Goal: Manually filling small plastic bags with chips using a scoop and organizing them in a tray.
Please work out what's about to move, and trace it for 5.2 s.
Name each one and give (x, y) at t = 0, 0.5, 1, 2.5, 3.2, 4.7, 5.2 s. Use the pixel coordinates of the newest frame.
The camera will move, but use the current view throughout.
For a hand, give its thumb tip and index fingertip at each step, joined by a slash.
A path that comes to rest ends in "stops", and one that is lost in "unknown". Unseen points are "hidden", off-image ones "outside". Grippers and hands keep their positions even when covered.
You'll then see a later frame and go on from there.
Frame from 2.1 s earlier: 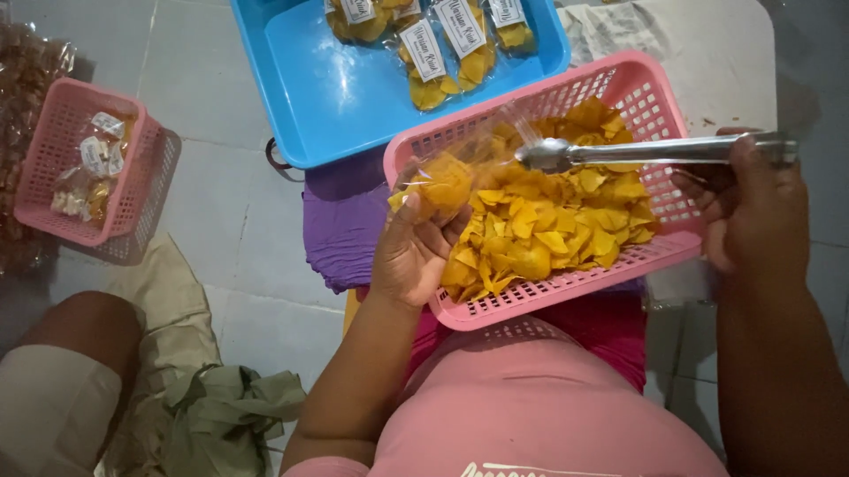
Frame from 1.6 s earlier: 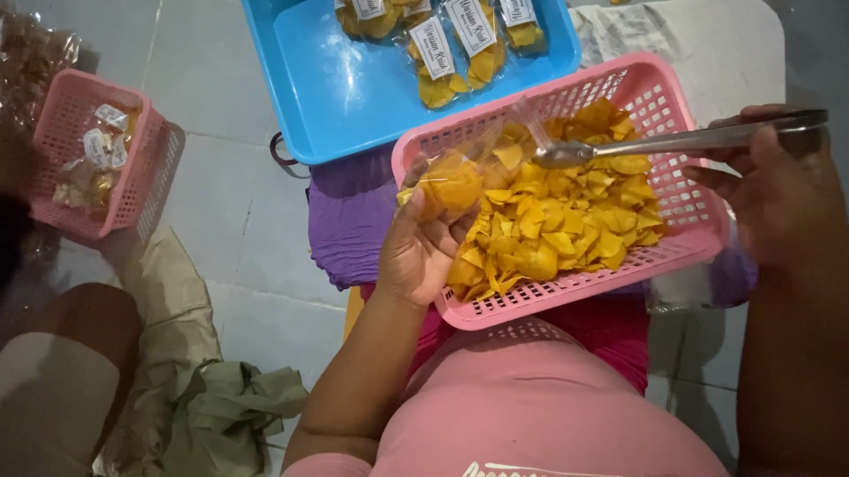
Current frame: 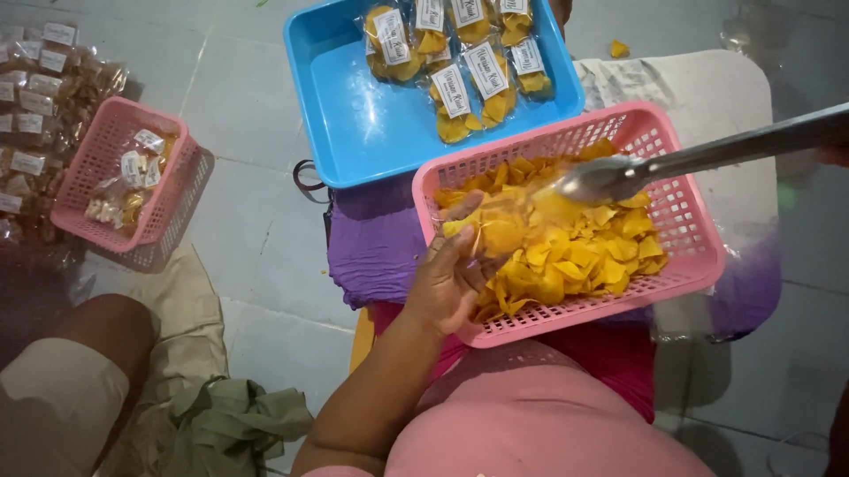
metal tongs: hidden hidden (728, 177) (670, 170) (637, 177) hidden hidden
small clear plastic bag of chips: (511, 219) (512, 220) (466, 187) (474, 196) (476, 193) (498, 206) (512, 204)
left hand: (463, 227)/(474, 200) (465, 234)/(492, 214) (423, 218)/(442, 197) (428, 222)/(451, 201) (428, 219)/(451, 199) (452, 227)/(471, 208) (455, 232)/(485, 212)

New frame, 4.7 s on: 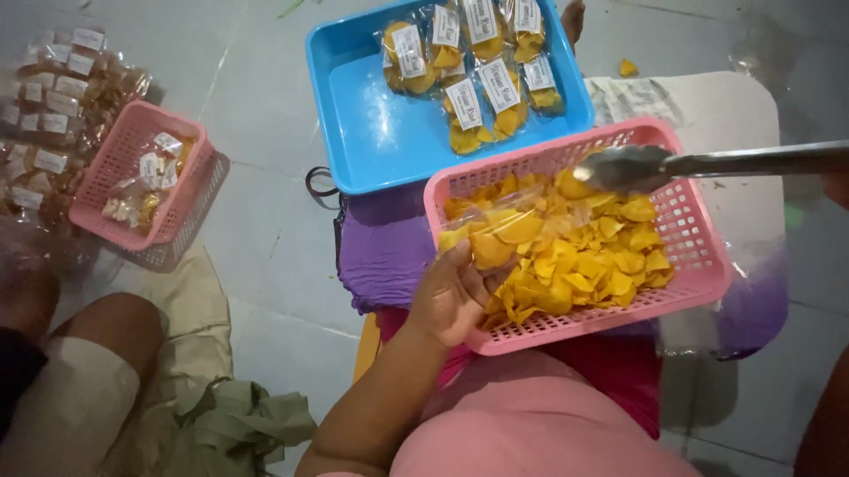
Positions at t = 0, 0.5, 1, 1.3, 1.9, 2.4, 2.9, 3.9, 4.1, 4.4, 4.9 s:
metal tongs: hidden hidden (711, 246) (600, 286) (598, 272) stops
small clear plastic bag of chips: (504, 225) (518, 224) (528, 225) (525, 225) (539, 253) (545, 249) (547, 244) (567, 259) (565, 235) (551, 241) (500, 228)
left hand: (460, 244)/(479, 226) (463, 249)/(492, 230) (473, 251)/(501, 234) (479, 249)/(498, 238) (509, 273)/(510, 234) (503, 270)/(516, 240) (493, 259)/(515, 227) (513, 273)/(521, 228) (528, 269)/(528, 228) (504, 255)/(520, 232) (446, 239)/(484, 228)

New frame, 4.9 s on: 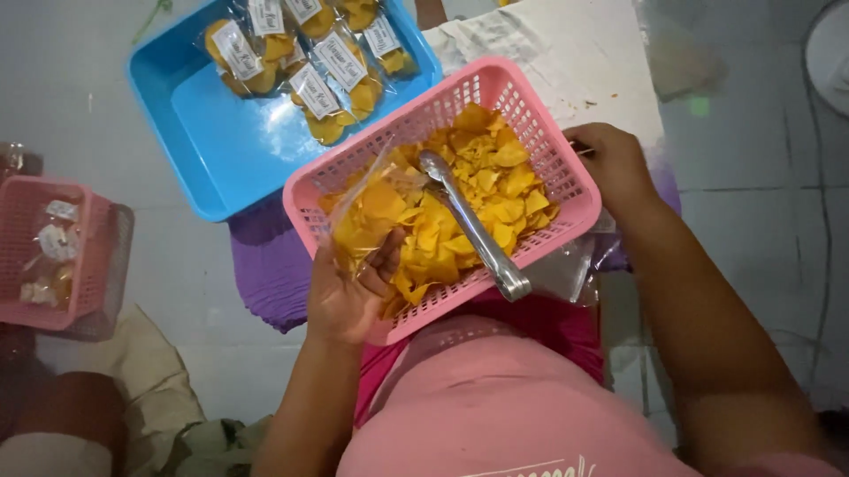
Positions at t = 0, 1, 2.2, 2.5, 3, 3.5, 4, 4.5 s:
small clear plastic bag of chips: (375, 209) (373, 208) (387, 202) (396, 210) (385, 222) (383, 228) (398, 230) (404, 231)
white printed paper label: hidden hidden (613, 71) (550, 129) (470, 170) (454, 192) (461, 202) (457, 211)
left hand: (320, 238)/(359, 214) (324, 238)/(360, 212) (346, 235)/(366, 204) (351, 245)/(364, 210) (333, 256)/(349, 224) (337, 260)/(350, 230) (348, 261)/(356, 227) (358, 261)/(358, 227)
right hand: (568, 160)/(561, 145) (530, 131)/(540, 138) (615, 90)/(628, 48) (563, 145)/(571, 118) (483, 189)/(481, 158) (468, 193)/(460, 198) (471, 240)/(461, 209) (459, 234)/(455, 229)

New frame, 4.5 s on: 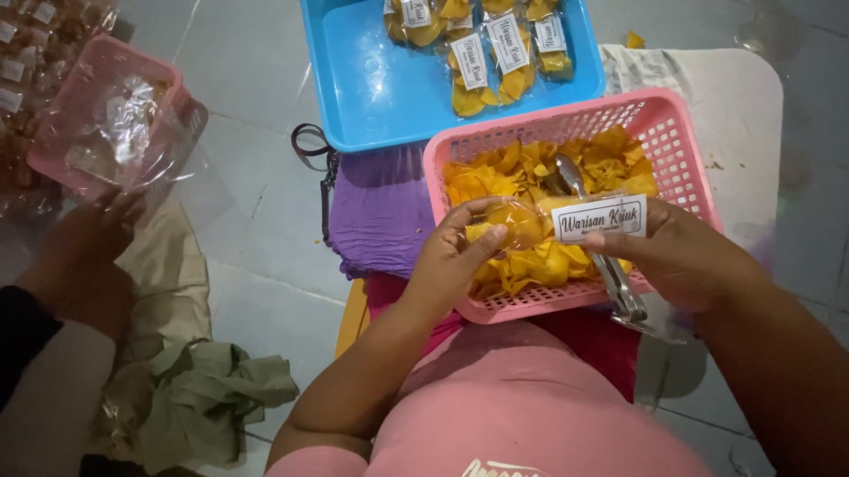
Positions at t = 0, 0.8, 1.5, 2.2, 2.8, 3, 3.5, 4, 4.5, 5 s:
small clear plastic bag of chips: (544, 221) (546, 224) (545, 226) (546, 223) (543, 218) (543, 213) (545, 200) (550, 199) (548, 188) (549, 188)
white printed paper label: (600, 220) (587, 229) (598, 231) (591, 233) (584, 226) (585, 224) (584, 204) (577, 208) (570, 197) (551, 199)
left hand: (499, 235)/(502, 203) (516, 244)/(514, 205) (515, 241)/(514, 207) (534, 240)/(516, 202) (531, 233)/(517, 195) (532, 229)/(520, 191) (501, 193)/(522, 172) (504, 190)/(524, 171) (506, 185)/(525, 164) (514, 199)/(513, 173)
right hand: (599, 242)/(583, 237) (593, 236)/(588, 225) (594, 249)/(593, 234) (584, 241)/(570, 244) (591, 234)/(572, 216) (592, 230)/(574, 222) (596, 210)/(601, 193) (606, 215)/(602, 213) (591, 199)/(585, 179) (596, 201)/(600, 172)

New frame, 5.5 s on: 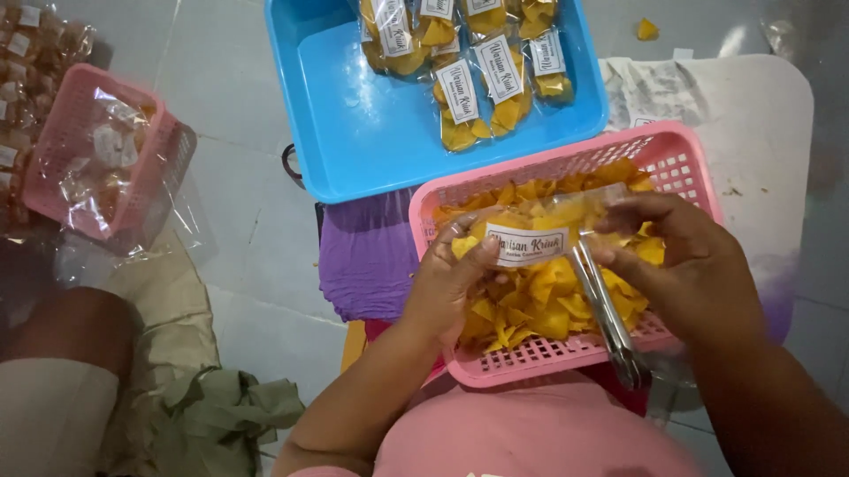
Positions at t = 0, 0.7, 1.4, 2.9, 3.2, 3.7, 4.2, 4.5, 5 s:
small clear plastic bag of chips: (537, 232) (556, 255) (527, 235) (544, 246) (547, 246) (546, 245) (541, 247) stops
white printed paper label: (527, 245) (544, 258) (511, 227) hidden hidden hidden hidden hidden hidden
left hand: (494, 248)/(491, 212) (503, 263)/(505, 210) (514, 301)/(530, 249) (518, 241)/(512, 225) (522, 243)/(510, 231) (522, 244)/(508, 238) (508, 234)/(509, 223) (503, 230)/(504, 219) (517, 241)/(512, 205)
right hand: (597, 260)/(610, 224) (604, 281)/(605, 260) (632, 267)/(622, 221) (578, 235)/(601, 185) (579, 237)/(605, 184) (582, 243)/(581, 209) (580, 251)/(575, 217) (579, 239)/(614, 176) (574, 239)/(567, 222)

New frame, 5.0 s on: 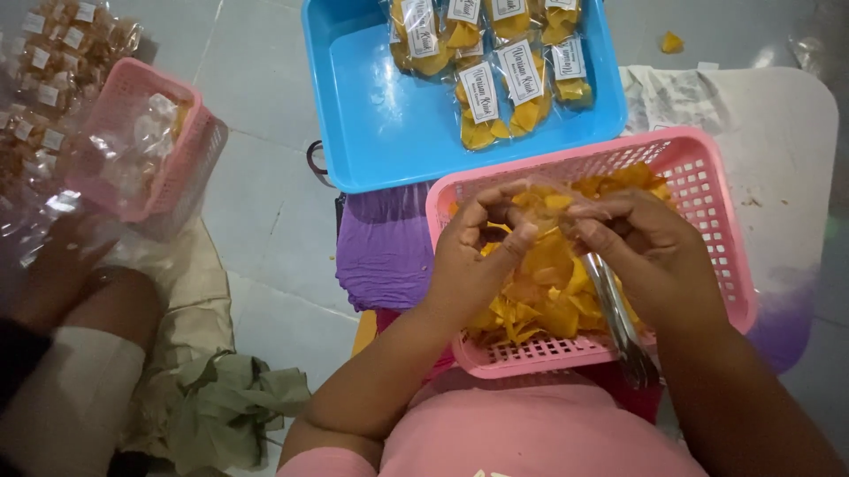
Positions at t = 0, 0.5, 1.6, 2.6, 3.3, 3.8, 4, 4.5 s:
small clear plastic bag of chips: (548, 242) (552, 257) (550, 233) (562, 221) (410, 79) (446, 91) (430, 94) (481, 108)
white printed paper label: hidden hidden hidden (582, 213) (411, 67) (445, 78) (428, 84) (481, 99)
left hand: (527, 234)/(524, 200) (518, 236)/(517, 227) (528, 234)/(533, 199) (557, 224)/(550, 178) (405, 80)/(392, 65) (435, 87)/(425, 86) (419, 96)/(395, 102) (427, 180)/(433, 149)
right hand: (585, 235)/(579, 219) (599, 244)/(589, 234) (588, 262)/(571, 227) (603, 206)/(594, 187) (720, 230)/(714, 191) (733, 248)/(734, 213) (778, 275)/(786, 232) (741, 360)/(737, 347)

